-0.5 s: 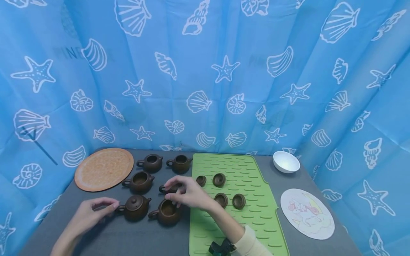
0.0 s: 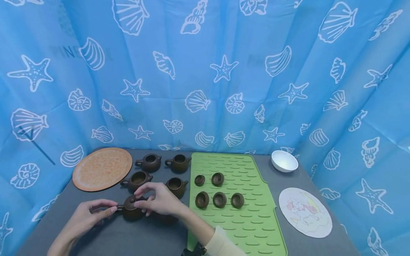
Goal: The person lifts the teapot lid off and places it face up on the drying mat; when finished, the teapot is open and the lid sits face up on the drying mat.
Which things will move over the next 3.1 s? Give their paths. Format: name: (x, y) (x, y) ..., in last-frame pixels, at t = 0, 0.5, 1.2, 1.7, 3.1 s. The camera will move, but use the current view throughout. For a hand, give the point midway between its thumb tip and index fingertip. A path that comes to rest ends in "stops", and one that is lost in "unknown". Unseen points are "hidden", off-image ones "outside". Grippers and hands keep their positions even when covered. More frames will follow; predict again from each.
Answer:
brown clay teapot lid: (132, 203) (131, 203) (137, 201) (175, 188) (235, 177)
right hand: (139, 200) (134, 202) (142, 198) (181, 187) (238, 176)

